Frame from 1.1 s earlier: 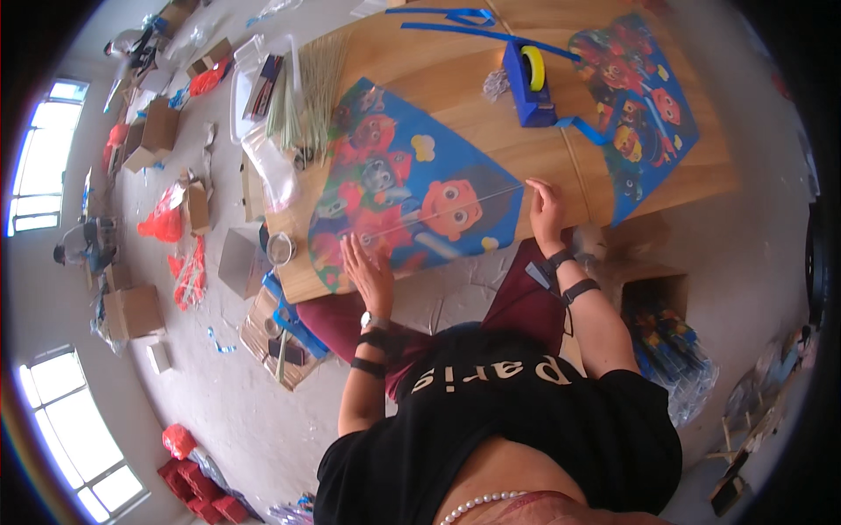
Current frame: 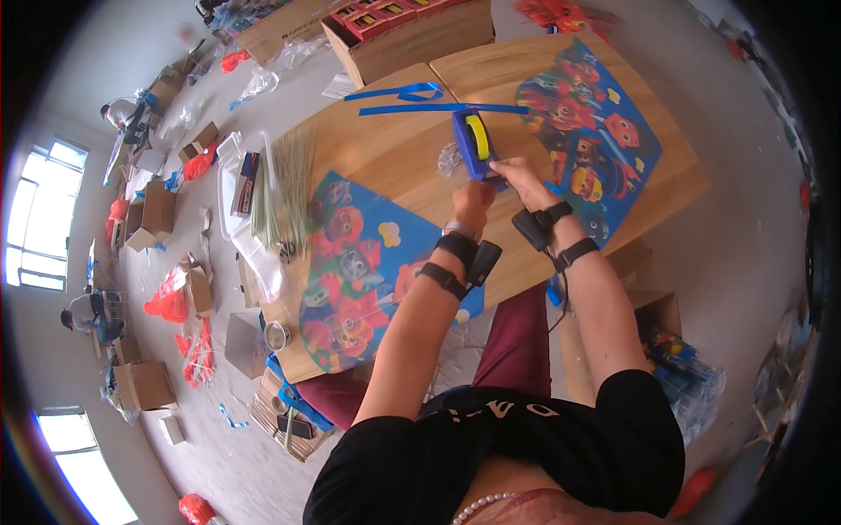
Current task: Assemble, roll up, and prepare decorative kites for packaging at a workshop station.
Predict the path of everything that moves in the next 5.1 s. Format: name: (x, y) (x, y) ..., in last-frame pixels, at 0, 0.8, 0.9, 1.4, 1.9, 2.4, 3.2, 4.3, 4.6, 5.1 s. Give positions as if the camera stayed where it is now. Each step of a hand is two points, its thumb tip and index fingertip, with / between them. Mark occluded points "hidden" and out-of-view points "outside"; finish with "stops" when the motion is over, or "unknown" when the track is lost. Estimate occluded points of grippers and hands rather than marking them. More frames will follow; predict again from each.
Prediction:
strip of clear adhesive tape: (489, 171) (520, 275) (520, 275) (478, 266) (399, 316) (407, 313) (407, 297) stops
left hand: (478, 182)/(485, 183) (486, 175)/(486, 182) (488, 176)/(488, 182) (377, 216)/(382, 214) (310, 341)/(313, 340) (322, 344)/(323, 341) (327, 337)/(324, 335) (332, 332)/(325, 336) stops
right hand: (490, 163)/(490, 173) (544, 374)/(544, 373) (545, 370)/(545, 369) (553, 330)/(556, 331) (491, 289)/(492, 284) (500, 273)/(499, 272) (494, 252)/(493, 252) (494, 250)/(501, 240) stops

